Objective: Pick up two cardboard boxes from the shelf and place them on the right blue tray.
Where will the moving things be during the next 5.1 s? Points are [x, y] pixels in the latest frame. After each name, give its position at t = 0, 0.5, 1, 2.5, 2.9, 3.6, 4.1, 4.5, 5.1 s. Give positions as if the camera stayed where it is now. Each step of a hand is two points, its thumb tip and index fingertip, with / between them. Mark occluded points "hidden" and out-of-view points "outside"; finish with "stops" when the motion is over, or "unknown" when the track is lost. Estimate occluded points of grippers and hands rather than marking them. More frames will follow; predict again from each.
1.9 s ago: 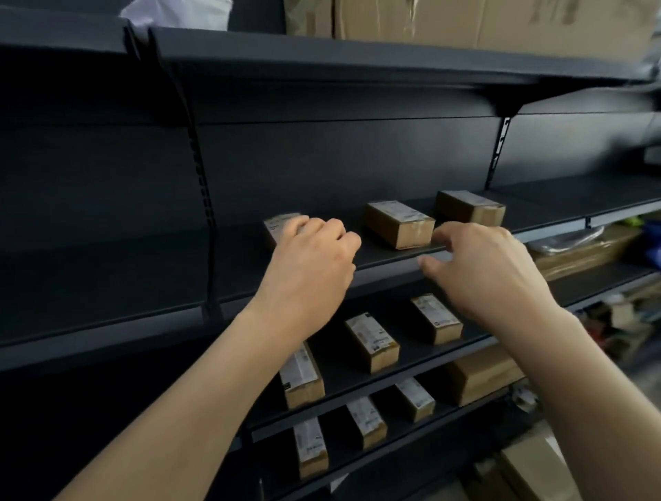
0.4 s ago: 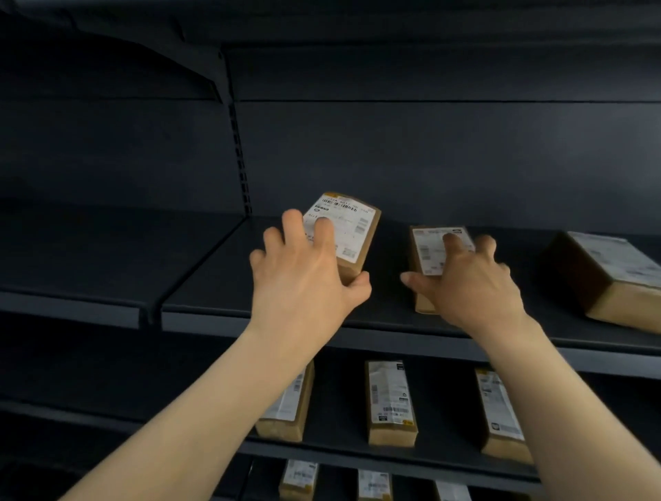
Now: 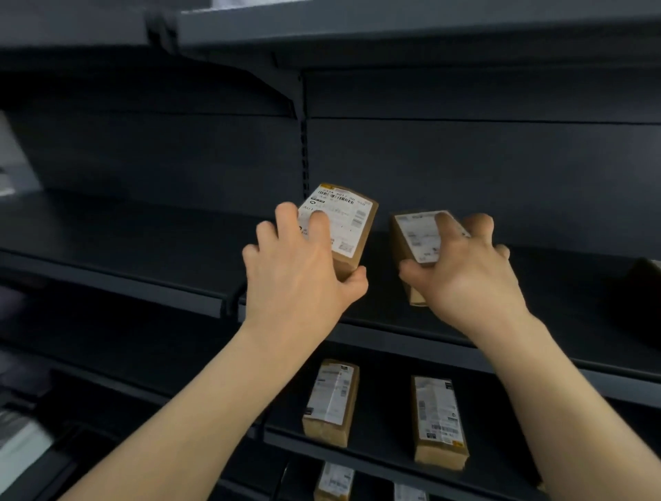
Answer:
small cardboard box with white label: [339, 225] outside outside outside outside outside outside outside outside
small cardboard box with white label: [423, 248] [13, 234] outside outside outside outside outside outside outside
left hand: [366, 266]/[317, 214] outside outside outside outside outside outside outside outside
right hand: [402, 260]/[437, 213] outside/[20, 202] outside outside outside outside outside outside outside

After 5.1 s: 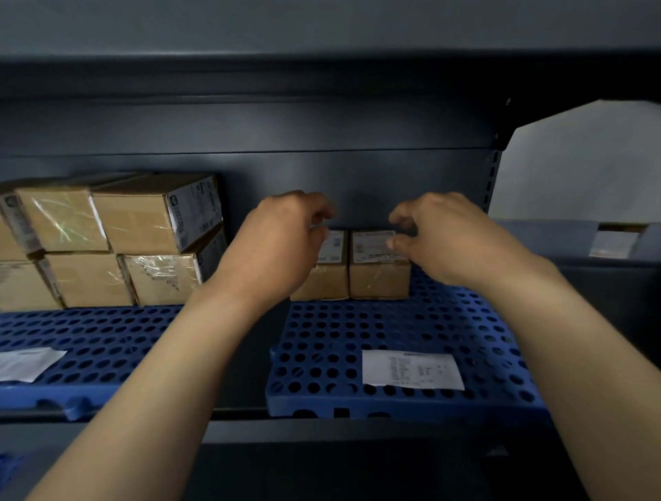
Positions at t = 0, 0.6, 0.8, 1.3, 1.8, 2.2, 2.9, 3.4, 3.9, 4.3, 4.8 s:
small cardboard box with white label: [379, 264] [364, 264] [372, 264] [400, 292] stops
left hand: [326, 218]/[337, 200] [315, 279]/[314, 245] [322, 273]/[324, 242] [308, 243]/[308, 219] [398, 268]/[411, 249] unknown
right hand: [384, 233]/[388, 221] [368, 278]/[373, 251] [376, 278]/[382, 253] [382, 251]/[378, 221] [430, 297]/[455, 287] unknown

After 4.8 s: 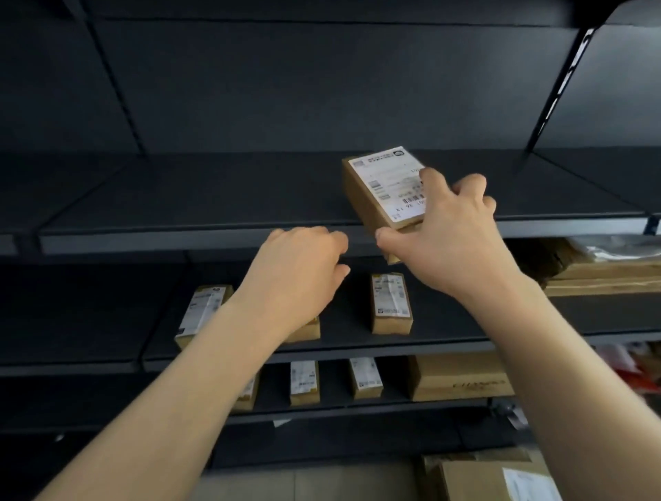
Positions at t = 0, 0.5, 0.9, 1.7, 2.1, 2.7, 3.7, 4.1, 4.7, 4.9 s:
small cardboard box with white label: [386, 194] [343, 317] [350, 296] [323, 294] [236, 327] outside outside hidden outside outside
small cardboard box with white label: [307, 330] [307, 330] [299, 299] [277, 312] [175, 350] outside hidden hidden hidden hidden
left hand: [353, 254]/[349, 239] [303, 340]/[294, 331] [314, 324]/[296, 310] [304, 329]/[260, 314] [205, 374]/[142, 370] outside unknown
right hand: [379, 229]/[419, 171] [335, 351]/[367, 293] [345, 325]/[368, 281] [324, 317]/[336, 275] [232, 362]/[247, 303] outside unknown

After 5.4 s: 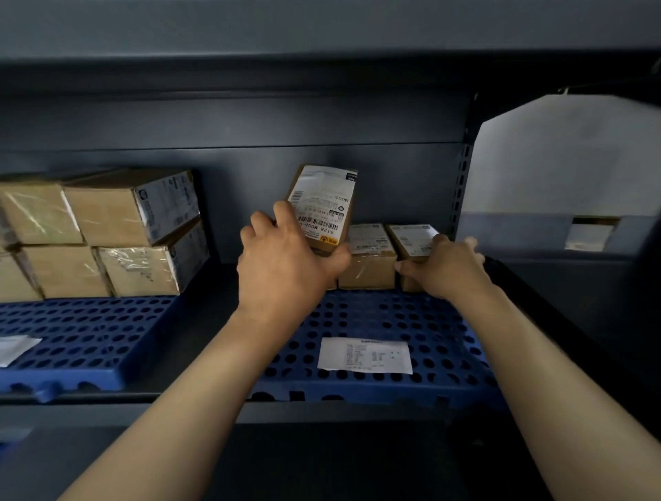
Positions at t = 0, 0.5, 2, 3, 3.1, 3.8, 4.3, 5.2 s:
small cardboard box with white label: [321, 207] [299, 205] [306, 220] [295, 233] stops
left hand: [349, 241]/[287, 207] [325, 236]/[263, 205] [311, 210]/[265, 196] [398, 424]/[405, 392] outside unknown
right hand: [393, 260]/[433, 240] [397, 265]/[427, 238] [378, 230]/[382, 202] [452, 425]/[470, 390] outside/[549, 498] unknown

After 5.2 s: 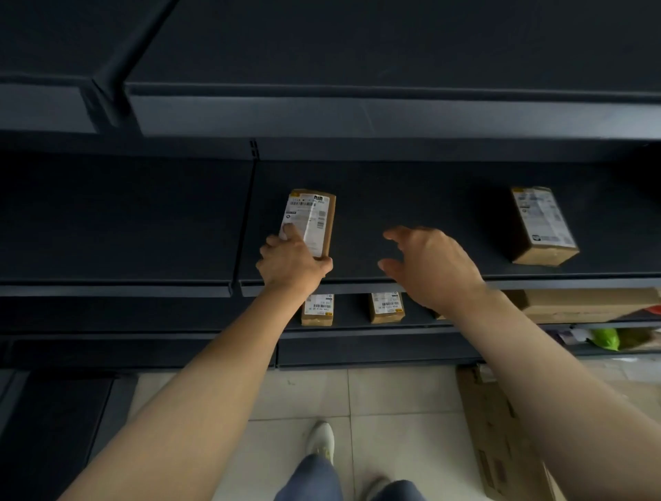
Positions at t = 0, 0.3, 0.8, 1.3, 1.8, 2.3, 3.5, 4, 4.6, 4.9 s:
small cardboard box with white label: [309, 224] [386, 205] [512, 199] [504, 215] [411, 305] hidden hidden hidden hidden hidden
small cardboard box with white label: [542, 225] [542, 225] [545, 214] [530, 218] [443, 270] hidden hidden hidden hidden hidden
left hand: [332, 259]/[287, 229] [405, 245]/[355, 208] [532, 233]/[470, 197] [524, 246]/[467, 218] [450, 338]/[358, 318] unknown
right hand: [379, 253]/[383, 221] [446, 249]/[452, 217] [533, 239]/[550, 216] [519, 247]/[542, 210] [457, 339]/[458, 259] unknown

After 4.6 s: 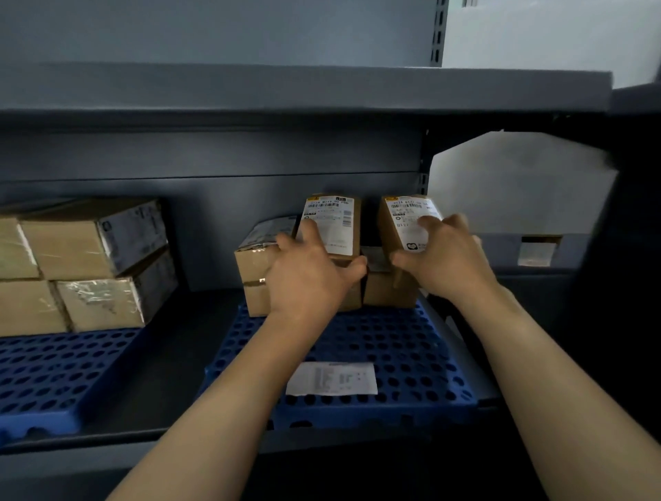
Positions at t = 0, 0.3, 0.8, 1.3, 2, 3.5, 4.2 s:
small cardboard box with white label: [330, 228] [334, 237] [333, 246] [334, 244] [329, 243] hidden hidden
small cardboard box with white label: [409, 227] [392, 231] [380, 242] [376, 243] [379, 244] hidden hidden
left hand: [364, 255]/[307, 223] [367, 253]/[316, 224] [349, 262]/[318, 231] [320, 252]/[321, 225] [319, 273]/[330, 254] unknown
right hand: [390, 250]/[420, 221] [376, 239]/[402, 221] [358, 232]/[390, 224] [375, 224]/[385, 234] [387, 223]/[387, 209] unknown

